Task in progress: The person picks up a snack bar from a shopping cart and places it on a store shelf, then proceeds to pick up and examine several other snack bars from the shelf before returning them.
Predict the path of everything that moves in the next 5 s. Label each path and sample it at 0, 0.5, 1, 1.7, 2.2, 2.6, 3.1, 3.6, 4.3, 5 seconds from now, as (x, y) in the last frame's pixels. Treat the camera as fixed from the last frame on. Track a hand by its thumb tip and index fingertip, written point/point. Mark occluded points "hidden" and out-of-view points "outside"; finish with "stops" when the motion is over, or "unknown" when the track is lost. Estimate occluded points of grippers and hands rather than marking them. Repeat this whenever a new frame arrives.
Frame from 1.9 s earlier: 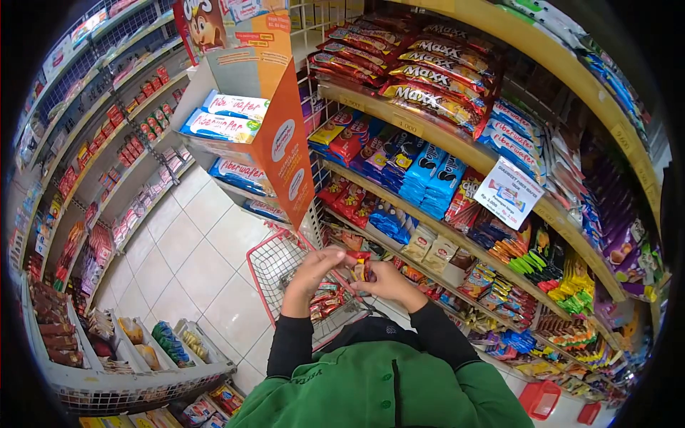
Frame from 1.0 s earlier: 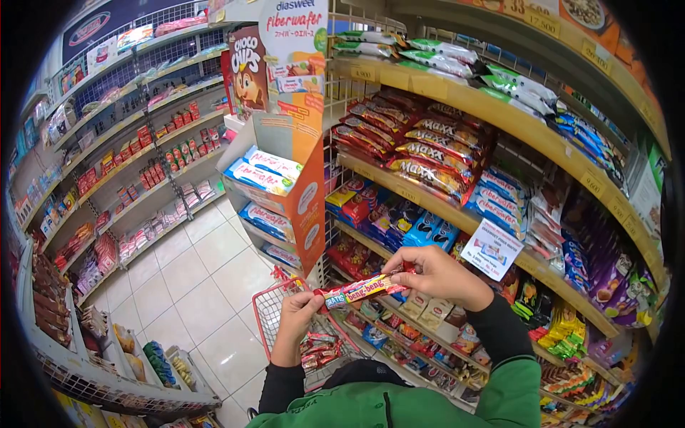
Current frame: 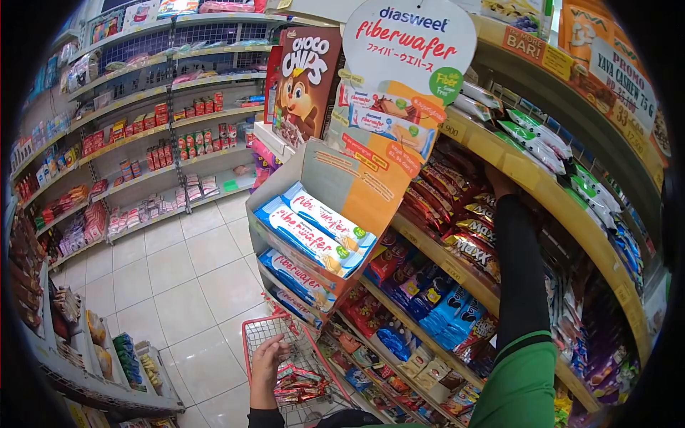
red Beng-Beng snack bar: hidden hidden hidden hidden hidden hidden (284, 373) (287, 371) (383, 388) (442, 331)
left hand: (276, 343)/(281, 335) (272, 345)/(275, 337) (256, 359)/(259, 354) (286, 395)/(283, 395) (284, 387)/(283, 386) (288, 394)/(286, 392) (295, 381)/(288, 374) (286, 371)/(280, 378) (376, 402)/(369, 382) (342, 381)/(346, 371)
right hand: (486, 149)/(493, 140) (484, 150)/(491, 142) (478, 183)/(477, 174) (349, 414)/(352, 398) (349, 416)/(352, 402) (348, 417)/(351, 403) (349, 417)/(354, 405) (357, 400)/(360, 393) (407, 383)/(409, 378) (495, 310)/(481, 313)

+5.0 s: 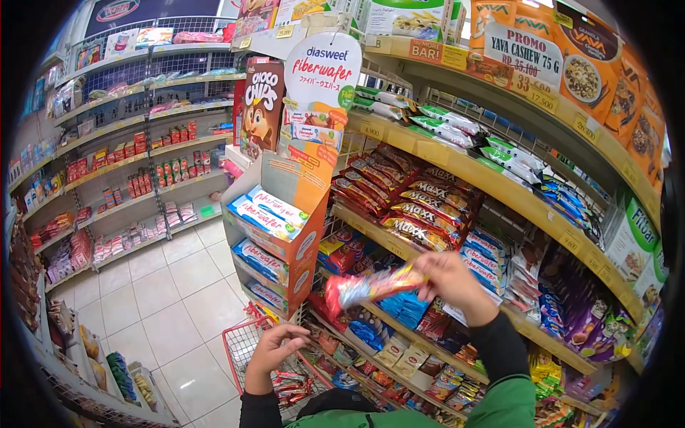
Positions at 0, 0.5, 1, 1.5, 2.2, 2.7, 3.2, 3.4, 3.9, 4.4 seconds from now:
red Beng-Beng snack bar: (377, 285) (405, 161) hidden hidden hidden hidden hidden hidden hidden hidden
left hand: (302, 341)/(306, 333) (271, 327)/(274, 318) (256, 321)/(258, 314) (249, 319)/(251, 312) (250, 365)/(249, 361) (274, 378)/(274, 377) (301, 380)/(300, 377) (309, 380)/(301, 373) (311, 386)/(304, 380) (296, 385)/(292, 379)
right hand: (420, 262)/(410, 268) (429, 159)/(428, 151) (423, 159)/(433, 139) (427, 146)/(436, 136) (372, 302)/(372, 292) (341, 403)/(344, 394) (346, 397)/(343, 390) stops

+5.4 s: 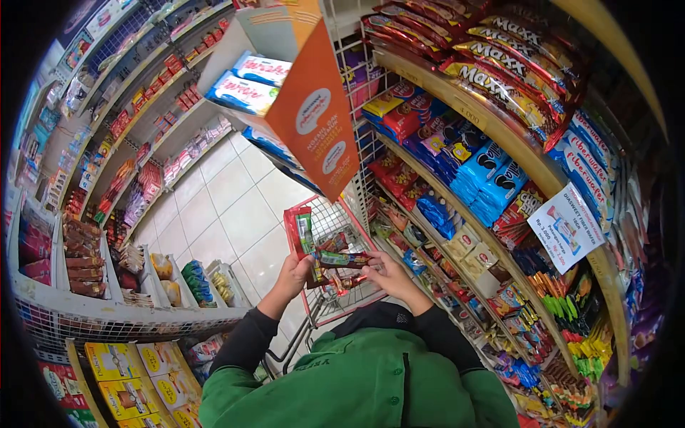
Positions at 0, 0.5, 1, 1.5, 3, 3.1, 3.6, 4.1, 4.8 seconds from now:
red Beng-Beng snack bar: (342, 259) (334, 254) (347, 257) (383, 214) outside hidden hidden hidden hidden
red Beng-Beng snack bar: (304, 244) (256, 243) (278, 243) (291, 254) (241, 278) (235, 273) (235, 262) (237, 263) (241, 264)
left hand: (310, 257)/(318, 251) (273, 256)/(281, 249) (305, 273)/(303, 260) (327, 280)/(323, 263) (262, 273)/(258, 271) (257, 267)/(254, 266) (257, 258)/(255, 256) (261, 260)/(258, 258) (268, 262)/(263, 260)
right hand: (365, 268)/(370, 253) (370, 252)/(375, 245) (379, 260)/(383, 244) (360, 261)/(353, 246) outside outside outside outside (431, 11)/outside

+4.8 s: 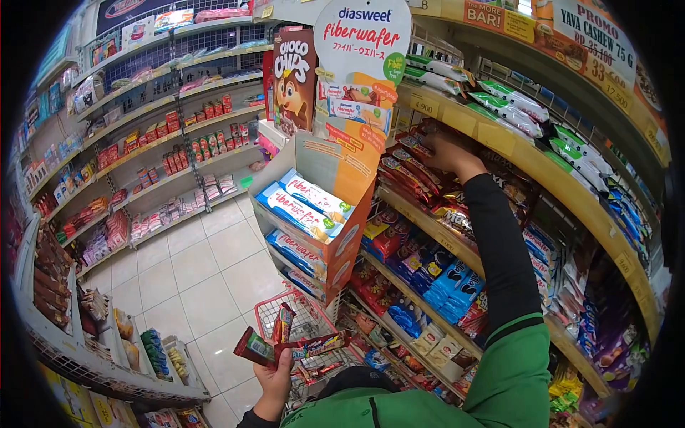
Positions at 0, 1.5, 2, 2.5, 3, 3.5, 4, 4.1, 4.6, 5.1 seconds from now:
red Beng-Beng snack bar: (319, 345) (328, 353) (336, 354) (451, 239) (459, 153) (440, 139) (443, 134) (444, 134) (455, 145) hidden
red Beng-Beng snack bar: (261, 350) (260, 347) (265, 342) (266, 348) (265, 351) (264, 351) (265, 349) (265, 349) (303, 350) (345, 368)
red Beng-Beng snack bar: (283, 326) (304, 328) (325, 332) (307, 338) (302, 335) (297, 335) (297, 333) (298, 333) (333, 355) (332, 351)
left hand: (288, 351)/(282, 349) (283, 348)/(287, 346) (280, 347)/(291, 347) (279, 349)/(288, 351) (282, 353)/(287, 354) (283, 353)/(289, 353) (285, 351)/(290, 352) (285, 351)/(290, 352) (313, 362)/(323, 363) (352, 378)/(353, 382)
right hand: (431, 161)/(425, 143) (350, 352)/(342, 333) (368, 355)/(361, 354) (475, 272)/(463, 268) (480, 170)/(482, 160) (459, 148)/(464, 137) (458, 143)/(472, 120) (461, 143)/(473, 123) (396, 294)/(391, 282) (350, 356)/(342, 350)

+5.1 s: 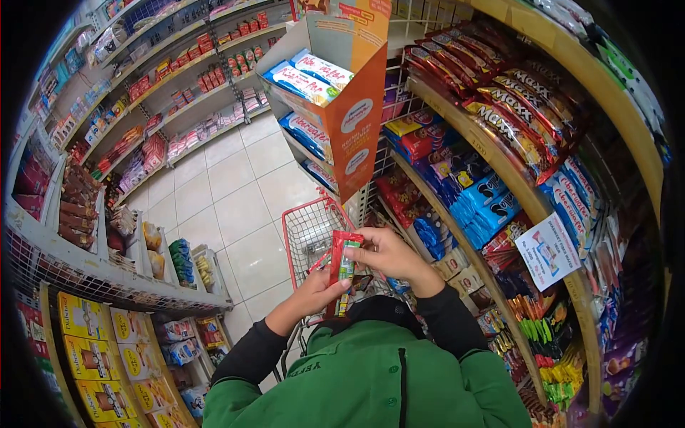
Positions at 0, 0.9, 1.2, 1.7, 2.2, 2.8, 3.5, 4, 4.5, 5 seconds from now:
red Beng-Beng snack bar: (342, 270) (370, 250) (387, 244) (388, 249) (384, 256) (381, 262) (481, 92) (502, 44) hidden hidden
red Beng-Beng snack bar: (332, 248) (332, 241) hidden hidden hidden hidden (359, 259) (350, 252) (340, 242) (339, 243)
left hand: (348, 283)/(351, 290) (345, 270)/(347, 252) (343, 272)/(344, 251) (342, 258)/(349, 266) (337, 260)/(348, 258) (332, 259)/(337, 269) (338, 268)/(352, 273) (330, 267)/(348, 271) (321, 256)/(339, 262) (321, 254)/(337, 261)
right hand: (348, 253)/(343, 247) (393, 232)/(400, 220) (416, 231)/(419, 198) (425, 222)/(411, 212) (427, 227)/(408, 230) (422, 252)/(417, 251) (527, 137)/(518, 137) (531, 25)/(534, 25) unknown

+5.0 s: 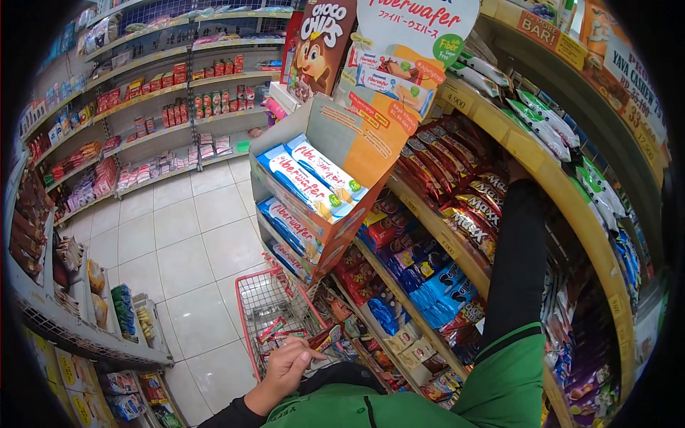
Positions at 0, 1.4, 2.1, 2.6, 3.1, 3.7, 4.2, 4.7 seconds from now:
red Beng-Beng snack bar: (323, 340) (342, 340) (361, 341) (343, 360) (297, 331) (310, 334) (375, 308) (472, 150)
left hand: (308, 352)/(321, 356) (306, 341)/(301, 325) (319, 349)/(319, 337) (347, 368)/(344, 359) (311, 339)/(304, 331) (296, 335)/(291, 321) (302, 340)/(310, 324) (316, 349)/(324, 336)

